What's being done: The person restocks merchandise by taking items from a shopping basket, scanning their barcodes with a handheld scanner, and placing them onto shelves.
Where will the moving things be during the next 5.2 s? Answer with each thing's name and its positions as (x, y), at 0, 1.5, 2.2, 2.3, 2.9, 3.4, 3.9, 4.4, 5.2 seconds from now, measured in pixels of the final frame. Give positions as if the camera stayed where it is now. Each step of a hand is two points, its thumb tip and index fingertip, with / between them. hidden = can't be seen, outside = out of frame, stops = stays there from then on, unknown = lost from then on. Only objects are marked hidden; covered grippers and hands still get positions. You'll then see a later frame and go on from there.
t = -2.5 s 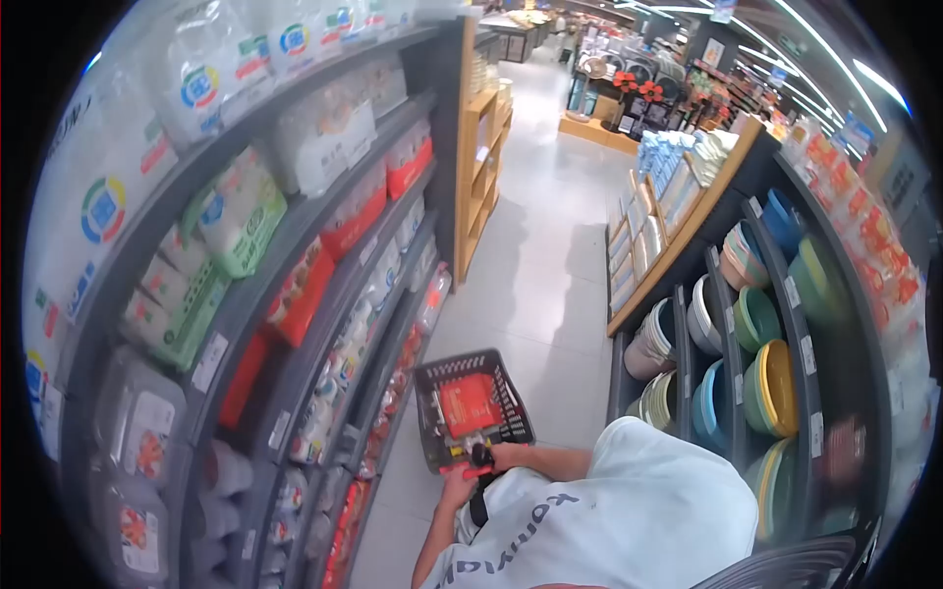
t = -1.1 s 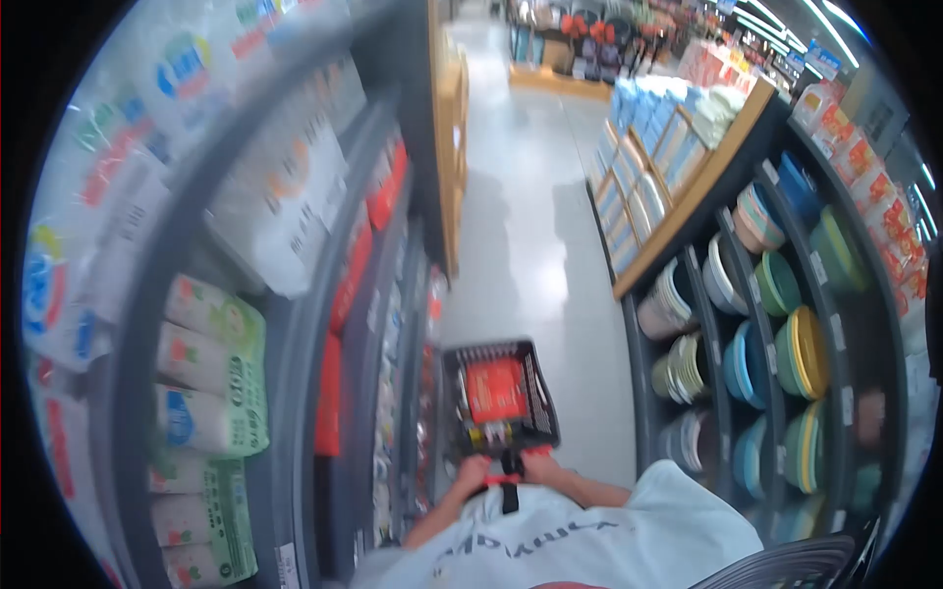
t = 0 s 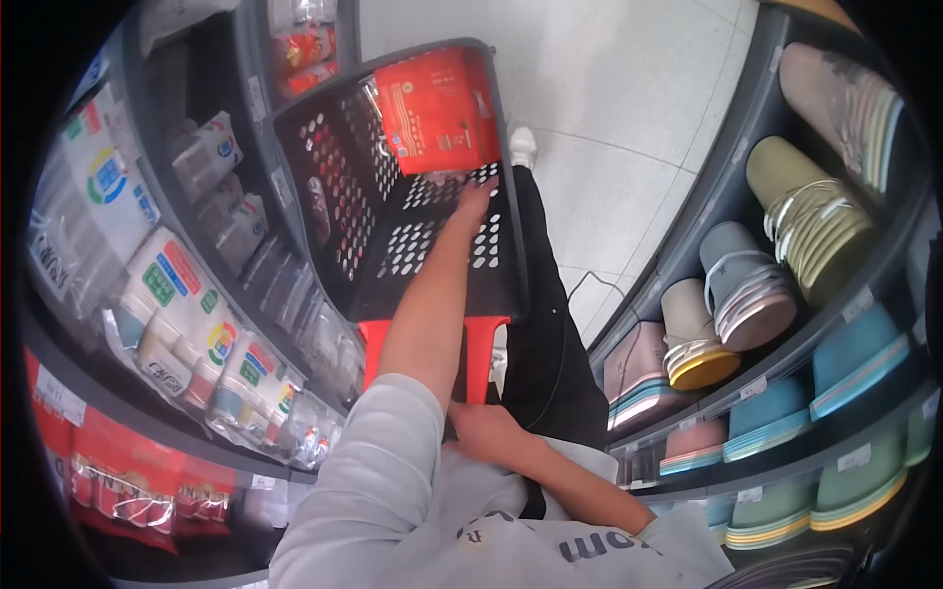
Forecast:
black shopping basket with red handle: (405, 199) (370, 145) stops
black handheld barcode scanner: hidden (435, 536) outside outside outside outside outside outside outside
red pack of paper cups: (436, 112) (396, 341) (298, 456) (297, 466) (292, 491) (317, 497) (285, 501) (253, 410) (281, 456)
left hand: (493, 178)/(490, 185) (302, 489)/(308, 476) outside outside outside outside/(268, 585) outside (205, 588)/(170, 569) outside
right hand: (448, 444)/(455, 416) (390, 522)/(410, 491) outside outside outside outside outside outside outside

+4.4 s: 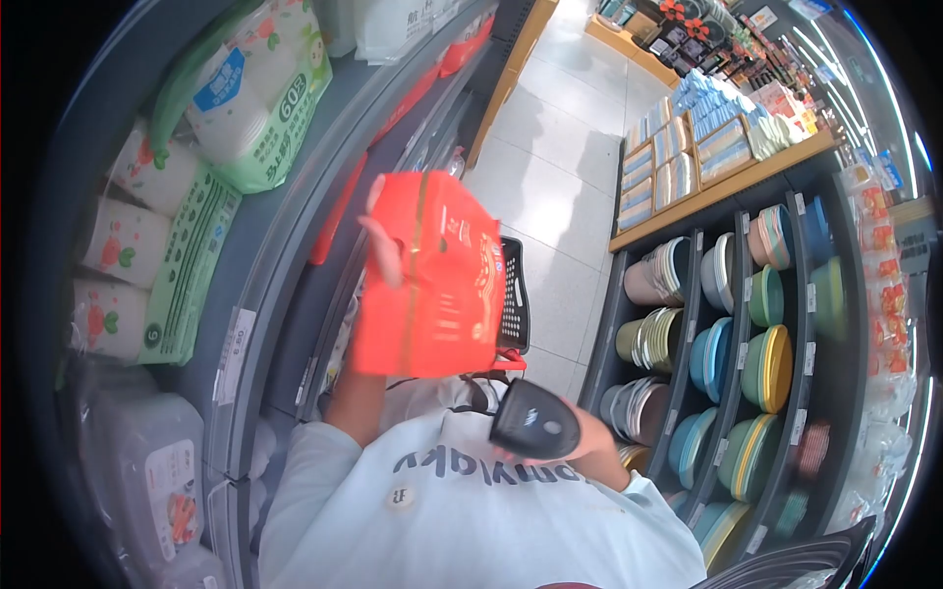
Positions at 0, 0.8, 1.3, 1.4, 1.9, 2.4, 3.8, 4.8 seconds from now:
black shopping basket with red handle: (510, 294) (510, 294) (510, 294) (510, 294) (510, 294) (510, 294) (510, 294) (466, 289)
black handheld barcode scanner: (533, 421) (572, 362) (582, 326) (576, 325) (560, 342) (596, 344) (521, 281) (494, 360)
red pack of paper cups: (432, 277) (431, 307) (436, 338) (446, 345) (448, 320) (469, 304) (322, 347) hidden
left hand: (354, 218)/(376, 177) (333, 211)/(411, 177) (388, 334)/(420, 257) (447, 322)/(452, 239) (445, 256)/(464, 219) (465, 294)/(460, 290) (299, 390)/(275, 382) (263, 355)/(244, 367)
right hand: (516, 457)/(502, 415) (551, 388)/(558, 367) (550, 335)/(555, 310) (542, 336)/(549, 307) (511, 356)/(523, 311) (536, 338)/(552, 317) (471, 303)/(480, 291) (494, 375)/(495, 357)

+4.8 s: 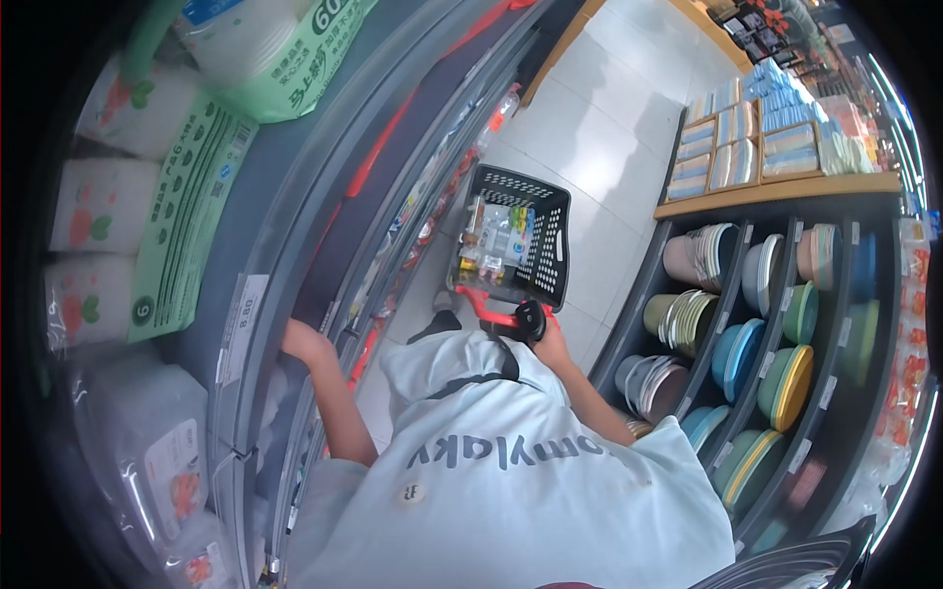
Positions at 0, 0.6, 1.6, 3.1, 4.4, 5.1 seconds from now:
black shopping basket with red handle: (511, 240) (519, 235) (596, 216) (646, 137) (668, 101) (670, 82)
black handheld barcode scanner: (529, 320) (536, 314) (590, 276) (640, 202) (670, 147) (682, 123)
left hand: (280, 299)/(258, 309) (490, 331)/(495, 310) (532, 291)/(534, 289) (603, 194)/(597, 189) (628, 142)/(629, 143) (652, 130)/(644, 128)
right hand: (526, 336)/(530, 317) (531, 333)/(539, 315) (589, 294)/(592, 280) (635, 216)/(645, 211) (674, 155)/(671, 152) (686, 132)/(681, 126)

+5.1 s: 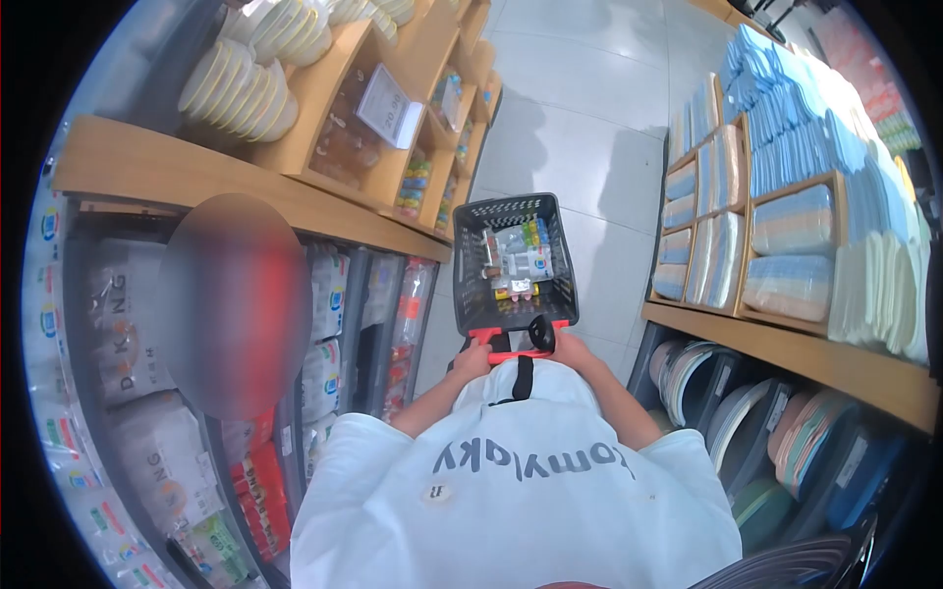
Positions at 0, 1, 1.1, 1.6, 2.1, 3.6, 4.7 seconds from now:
black shopping basket with red handle: (513, 268) (506, 177) (503, 158) (509, 174) stops
black handheld barcode scanner: (541, 334) (556, 229) (557, 231) (583, 225) (574, 229) (490, 127) (564, 118)
clear bottle with brown lid: (489, 253) (489, 253) (489, 253) (489, 253) (489, 198) (445, 127) (490, 125)
left hand: (496, 364)/(494, 352) (508, 233)/(493, 247) (499, 239)/(490, 249) (493, 221)/(491, 229) (485, 209)/(487, 216) (400, 102)/(413, 96) (417, 109)/(450, 95)
right hand: (537, 360)/(543, 334) (540, 235)/(546, 238) (540, 237)/(547, 238) (567, 231)/(570, 231) (560, 232)/(568, 232) (479, 131)/(479, 141) (560, 126)/(547, 128)

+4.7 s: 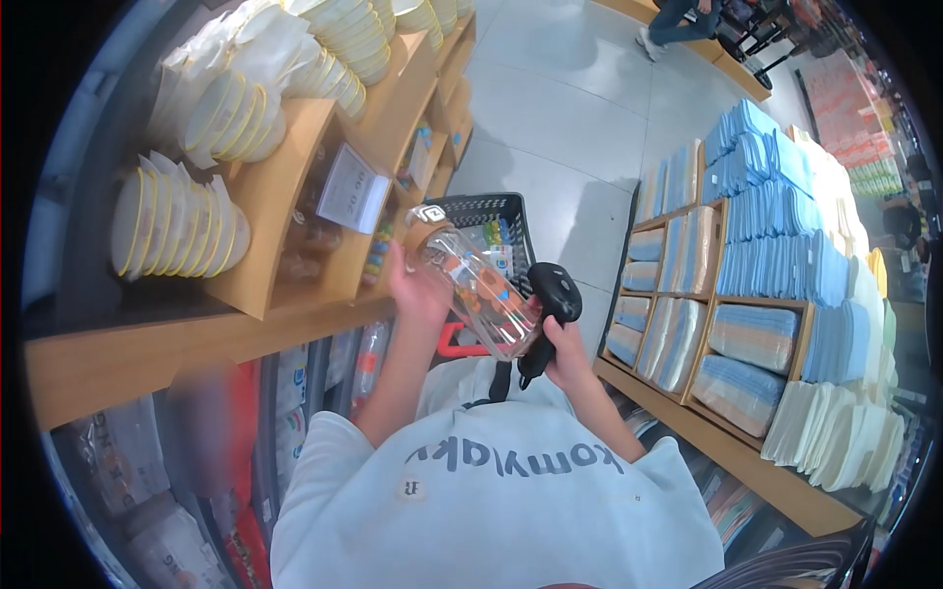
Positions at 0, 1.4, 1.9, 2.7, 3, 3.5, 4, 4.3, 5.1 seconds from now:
black shopping basket with red handle: (486, 243) (486, 243) (486, 243) (486, 243) (486, 243) (486, 243) (486, 243) (477, 264) (477, 269)
black handheld barcode scanner: (554, 296) (514, 354) (495, 360) (512, 325) (510, 332) (521, 348) (530, 338) (504, 332) (506, 333)
clear bottle with brown lid: (471, 286) (448, 280) (437, 276) (343, 269) (314, 259) (308, 261) stops
left hand: (390, 243)/(427, 222) (413, 249)/(443, 248) (405, 248)/(439, 244) (366, 265)/(303, 270) (341, 254)/(285, 266) (342, 254)/(298, 271) (344, 260)/(323, 273) (429, 293)/(413, 289) (481, 357)/(466, 356)
right hand: (549, 317)/(533, 297) (504, 370)/(508, 333) (489, 374)/(491, 341) (498, 342)/(501, 313) (495, 341)/(498, 314) (506, 356)/(511, 326) (520, 349)/(523, 323) (509, 350)/(511, 326) (506, 354)/(511, 337)

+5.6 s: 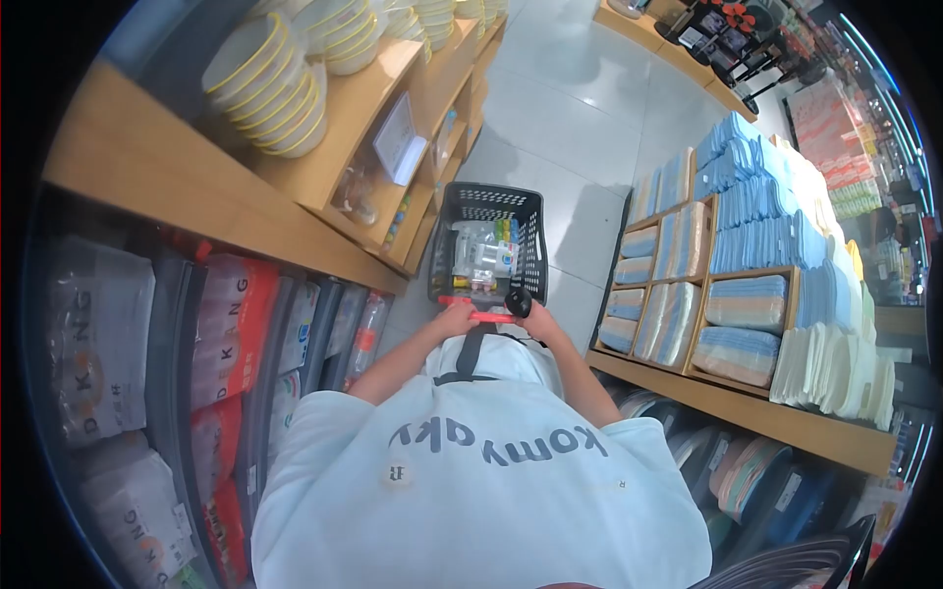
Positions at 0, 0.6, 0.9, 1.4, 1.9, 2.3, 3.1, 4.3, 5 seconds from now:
black shopping basket with red handle: (489, 246) (463, 306) (461, 328) (473, 377) (468, 412) (440, 430) (424, 451) (429, 437) (482, 353)
black handheld barcode scanner: (517, 302) (477, 372) (477, 396) (489, 448) (487, 464) (461, 480) (443, 509) (441, 490) (474, 402)
left hand: (478, 325)/(475, 315) (429, 375)/(434, 364) (421, 404)/(428, 398) (438, 450)/(441, 444) (451, 480)/(440, 470) (426, 489)/(419, 478) (403, 510)/(406, 505) (404, 489)/(405, 475) outside
right hand: (510, 323)/(518, 307) (469, 394)/(477, 371) (470, 410)/(473, 389) (487, 462)/(495, 440) (487, 481)/(495, 465) (454, 499)/(468, 480) (440, 523)/(447, 504) (439, 507)/(452, 495) (471, 419)/(487, 409)

